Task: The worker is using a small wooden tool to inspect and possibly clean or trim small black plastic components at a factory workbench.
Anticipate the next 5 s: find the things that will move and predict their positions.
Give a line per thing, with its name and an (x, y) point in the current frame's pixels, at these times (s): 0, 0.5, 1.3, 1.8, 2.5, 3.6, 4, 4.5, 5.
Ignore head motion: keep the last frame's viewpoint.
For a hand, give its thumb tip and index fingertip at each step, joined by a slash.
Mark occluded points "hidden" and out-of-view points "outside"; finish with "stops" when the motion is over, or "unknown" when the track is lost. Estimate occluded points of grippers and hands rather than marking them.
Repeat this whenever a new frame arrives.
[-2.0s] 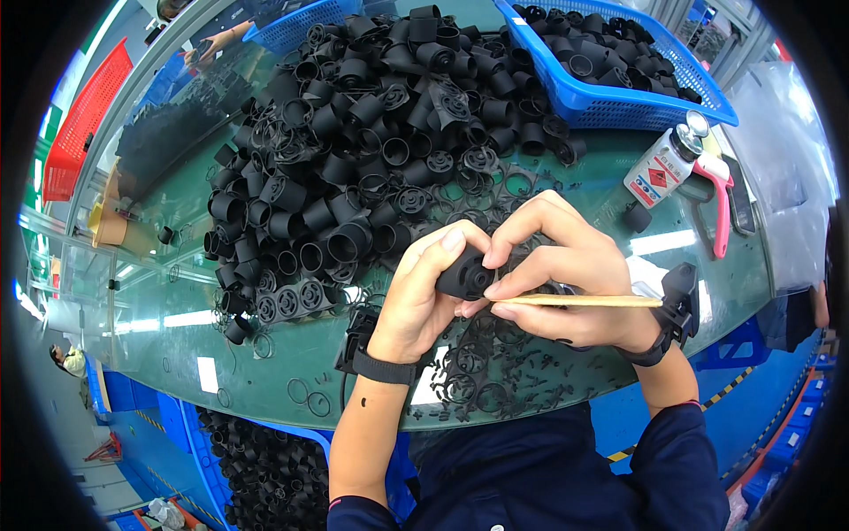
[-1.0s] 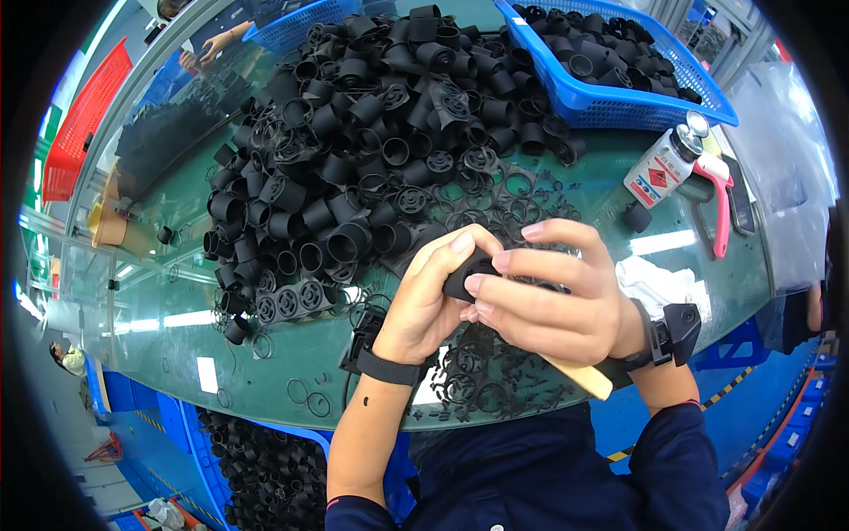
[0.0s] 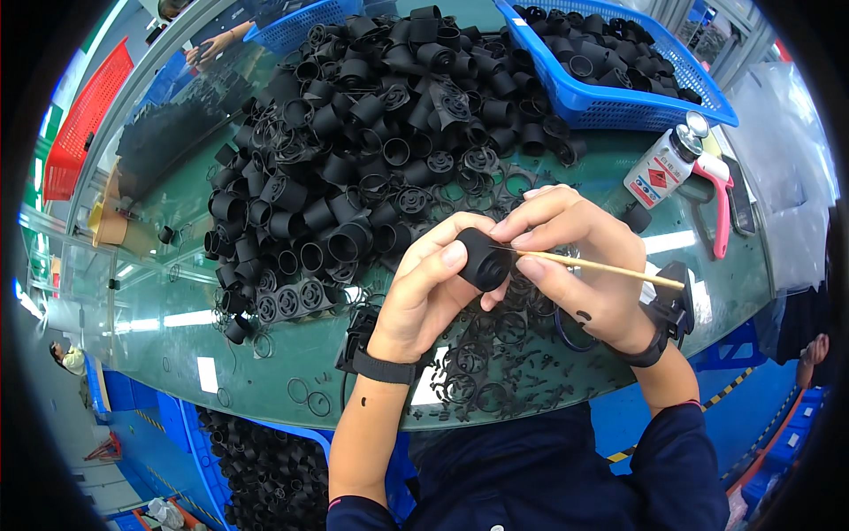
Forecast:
wooden-handled trimming pick: (596, 267) (599, 270) (586, 303) (591, 287) (621, 244) (596, 290) (594, 289) (590, 288) (584, 296)
black cylindrical plastic part: (483, 260) (489, 245) (479, 231) (480, 235) (485, 244) (485, 240) (487, 239) (484, 237) (483, 232)
left hand: (455, 244)/(498, 232) (469, 248)/(489, 212) (478, 264)/(454, 215) (477, 260)/(461, 210) (466, 246)/(486, 211) (456, 238)/(477, 207) (467, 242)/(492, 221) (464, 241)/(492, 217) (469, 244)/(480, 218)
right hand: (520, 263)/(526, 250) (522, 261)/(529, 252) (520, 261)/(530, 256) (519, 267)/(527, 253) (548, 230)/(551, 218) (516, 271)/(521, 259) stops

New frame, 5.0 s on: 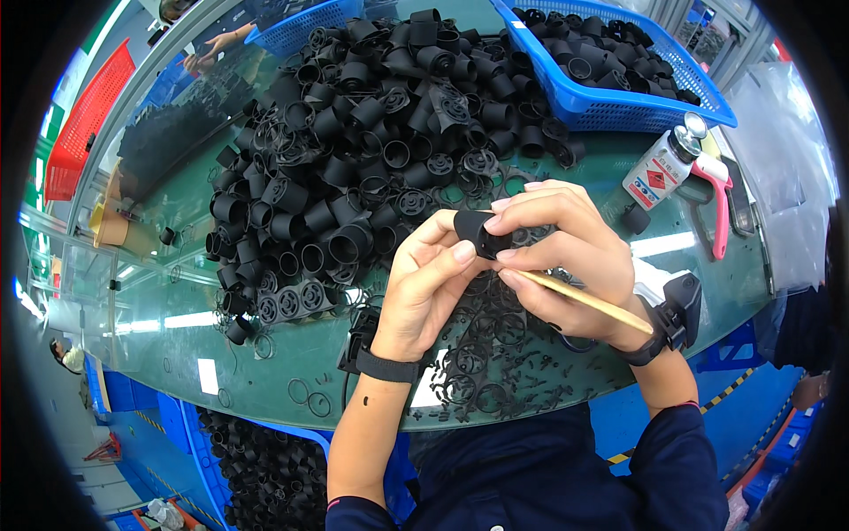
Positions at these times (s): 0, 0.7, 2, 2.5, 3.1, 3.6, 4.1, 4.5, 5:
wooden-handled trimming pick: (581, 296) (589, 282) (500, 229) (493, 220) (605, 134) (527, 152) (517, 180) (562, 227) (580, 265)
black cylindrical plastic part: (482, 234) (473, 227) (453, 219) (437, 217) hidden hidden hidden hidden hidden
black cylindrical plastic part: hidden hidden hidden hidden hidden hidden (471, 174) (483, 224) (482, 242)
left hand: (468, 245)/(479, 219) (451, 236)/(474, 212) (430, 222)/(452, 216) (407, 211)/(431, 205) (434, 214)/(450, 220) (457, 230)/(450, 208) (442, 217)/(445, 199) (479, 231)/(475, 200) (497, 266)/(484, 211)
right hand: (513, 273)/(517, 261) (515, 262)/(514, 244) (461, 225)/(464, 207) (475, 208)/(475, 185) (568, 123)/(582, 88) (498, 148)/(506, 123) (479, 192)/(484, 159) (503, 228)/(505, 190) (521, 245)/(522, 215)

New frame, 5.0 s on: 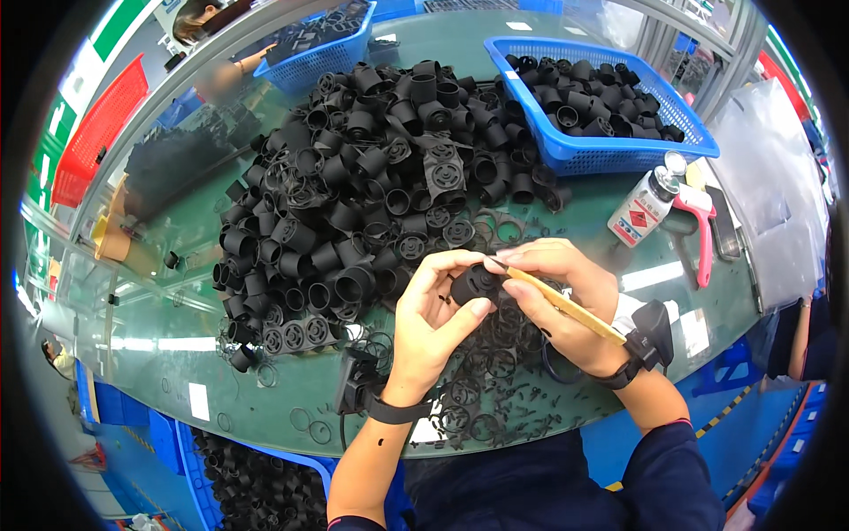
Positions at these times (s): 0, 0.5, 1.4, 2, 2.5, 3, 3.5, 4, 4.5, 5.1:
wooden-handled trimming pick: (564, 304) (575, 313) (569, 327) (583, 294) (551, 357) (579, 318) (560, 369) (576, 308) (576, 311) (555, 337)
left hand: (490, 306)/(478, 256) (488, 309)/(474, 260) (491, 313)/(479, 265) (468, 312)/(468, 263) (481, 312)/(469, 264) (465, 314)/(473, 265) (462, 300)/(478, 269) (464, 302)/(458, 257) (476, 317)/(448, 278) (490, 316)/(452, 297)
right hand: (512, 287)/(512, 261) (511, 303)/(517, 291) (509, 301)/(516, 294) (520, 299)/(525, 296) (512, 304)/(515, 300) (515, 305)/(523, 302) (509, 311)/(519, 301) (511, 309)/(518, 302) (509, 314)/(523, 306) (504, 304)/(517, 301)

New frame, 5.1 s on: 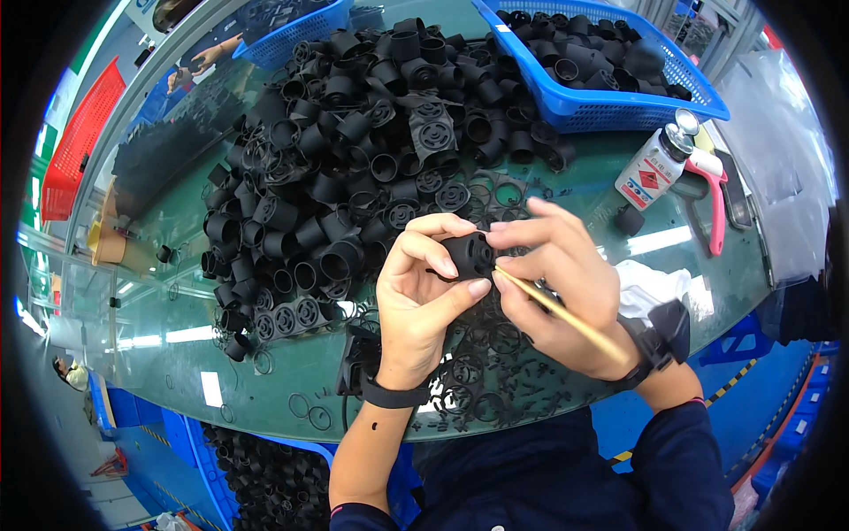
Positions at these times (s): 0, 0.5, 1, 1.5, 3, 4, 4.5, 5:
wooden-handled trimming pick: (561, 313) (603, 249) (526, 283) (631, 230) (594, 247) (625, 175) (514, 249) (567, 263)
black cylindrical plastic part: (467, 258) (463, 260) (455, 259) (547, 242) (509, 270) hidden hidden hidden
left hand: (488, 290)/(444, 271) (462, 288)/(438, 238) (438, 248)/(440, 256) (406, 229)/(450, 236) (483, 283)/(466, 278) (402, 235)/(414, 232) (425, 234)/(425, 213) (451, 246)/(456, 227)
right hand: (503, 276)/(518, 273) (533, 228)/(537, 227) (475, 266)/(467, 224) (578, 208)/(505, 229) (522, 245)/(488, 252) (576, 139)/(576, 99) (462, 238)/(463, 208) (510, 227)/(489, 216)

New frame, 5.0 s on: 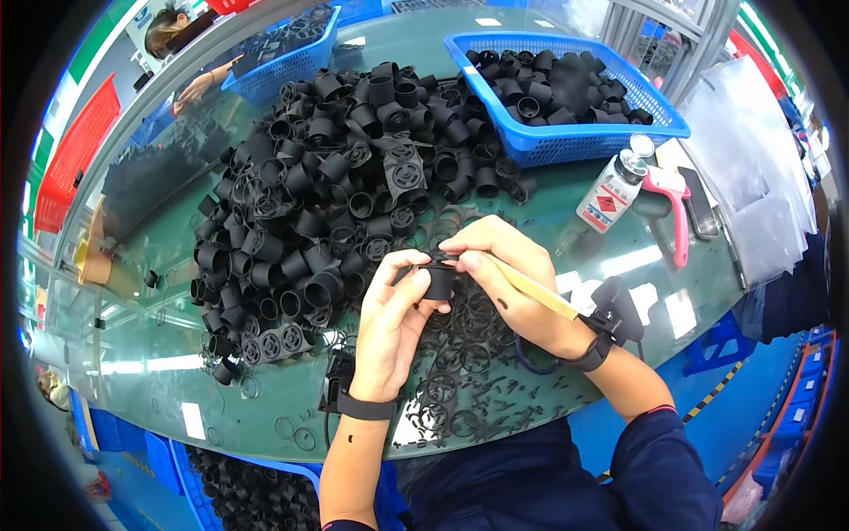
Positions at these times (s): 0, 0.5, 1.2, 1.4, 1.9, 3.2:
wooden-handled trimming pick: (525, 284) (523, 293) (521, 304) (540, 267) (547, 278) (541, 323)
black cylindrical plastic part: (436, 280) (437, 281) (449, 292) (445, 289) (435, 294) (431, 292)
left hand: (422, 274)/(426, 257) (422, 274)/(425, 256) (440, 286)/(436, 263) (440, 286)/(435, 252) (418, 301)/(438, 262) (422, 295)/(428, 263)
right hand: (472, 254)/(454, 246) (464, 285)/(466, 272) (469, 268)/(475, 261) (483, 250)/(487, 240) (479, 279)/(485, 269) (471, 308)/(475, 301)

